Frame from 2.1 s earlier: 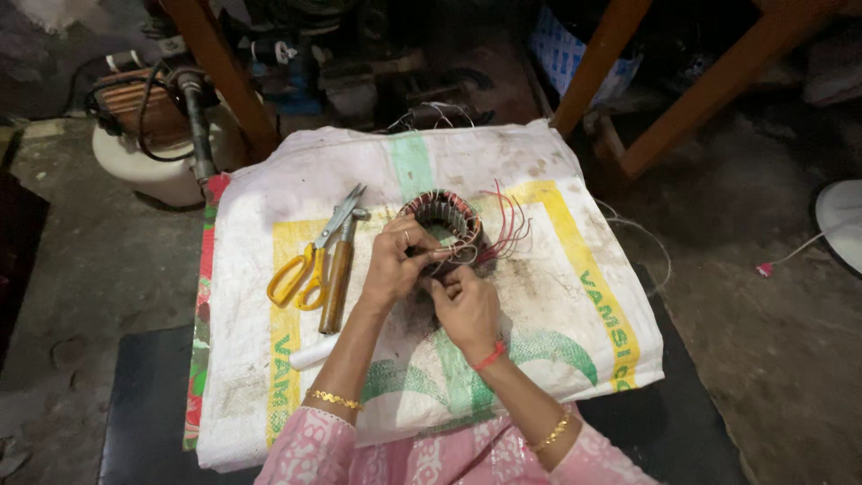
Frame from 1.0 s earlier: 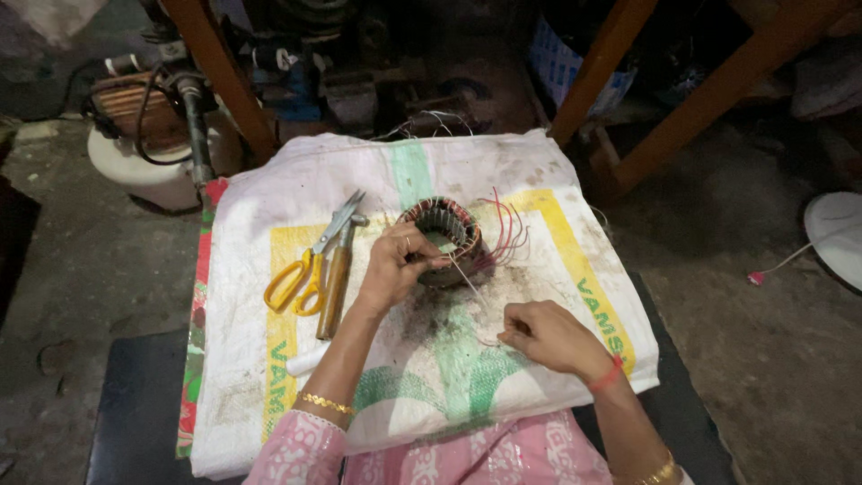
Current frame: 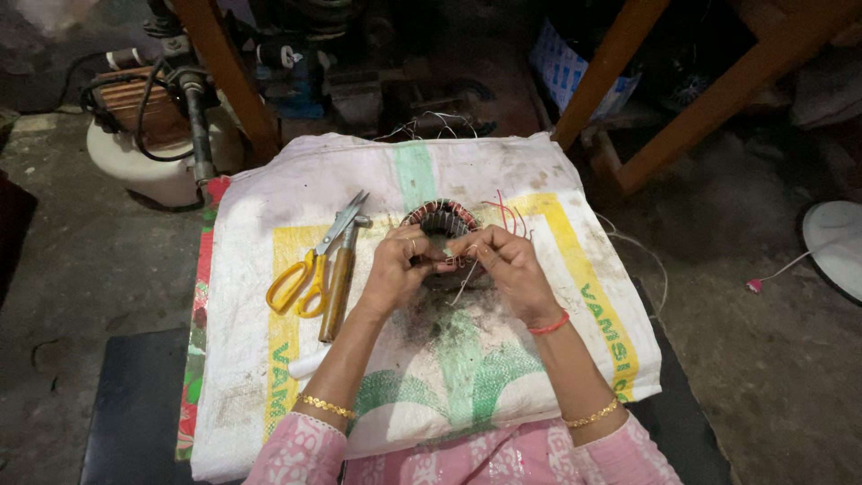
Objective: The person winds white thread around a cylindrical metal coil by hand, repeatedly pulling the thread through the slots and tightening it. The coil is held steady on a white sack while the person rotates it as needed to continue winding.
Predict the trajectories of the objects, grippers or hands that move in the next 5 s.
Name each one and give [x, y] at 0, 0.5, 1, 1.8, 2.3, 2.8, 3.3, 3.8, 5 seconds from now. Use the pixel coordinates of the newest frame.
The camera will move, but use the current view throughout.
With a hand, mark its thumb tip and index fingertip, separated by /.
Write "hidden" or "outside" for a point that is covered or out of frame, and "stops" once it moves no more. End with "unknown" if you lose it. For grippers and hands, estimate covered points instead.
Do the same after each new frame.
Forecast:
white thread: [462, 279] [453, 246] [451, 267] [455, 246] [454, 251] [464, 250] [478, 257] [486, 285] [483, 264]
right hand: [480, 249]/[470, 255] [468, 222]/[469, 235] [440, 295]/[447, 297] [456, 214]/[457, 222] [464, 251]/[464, 267] [488, 229]/[484, 239] [526, 245]/[519, 251] [532, 329]/[525, 322] [495, 290]/[503, 293]

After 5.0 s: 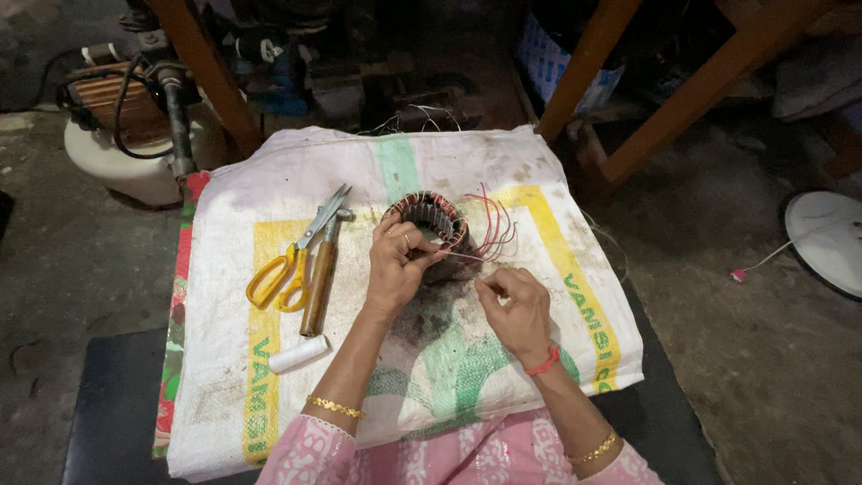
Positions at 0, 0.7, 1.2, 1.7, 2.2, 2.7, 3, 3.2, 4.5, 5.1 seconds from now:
white thread: [467, 257] [466, 258] [458, 259] [456, 252] [445, 252] [469, 254] [459, 248] [460, 254] [449, 269] [448, 262]
right hand: [479, 283]/[487, 286] [474, 286]/[482, 292] [449, 285]/[456, 294] [457, 269]/[461, 275] [438, 267]/[456, 261] [435, 246]/[439, 234] [432, 237]/[427, 234] [424, 229]/[425, 221] [461, 241]/[459, 242] [435, 271]/[443, 255]

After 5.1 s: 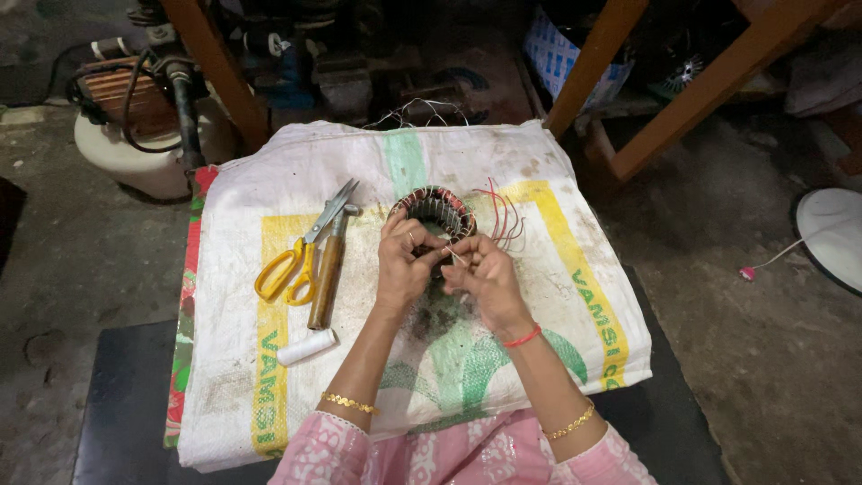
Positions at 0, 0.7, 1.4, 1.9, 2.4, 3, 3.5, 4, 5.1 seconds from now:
white thread: [458, 259] [473, 268] [462, 242] [468, 253] [469, 242] [470, 243] [468, 240] [447, 260] [462, 254]
left hand: [445, 248]/[438, 247] [451, 251]/[440, 248] [463, 263]/[453, 235] [440, 258]/[452, 240] [447, 253]/[451, 243] [423, 213]/[368, 209] [413, 220]/[425, 184] [413, 232]/[420, 195] [432, 264]/[442, 250]
right hand: [445, 268]/[453, 252] [500, 298]/[492, 278] [493, 198]/[488, 214] [503, 249]/[500, 264] [515, 206]/[513, 228] [507, 200]/[500, 220] [501, 204]/[493, 225] [469, 269]/[463, 280] [507, 231]/[500, 250]

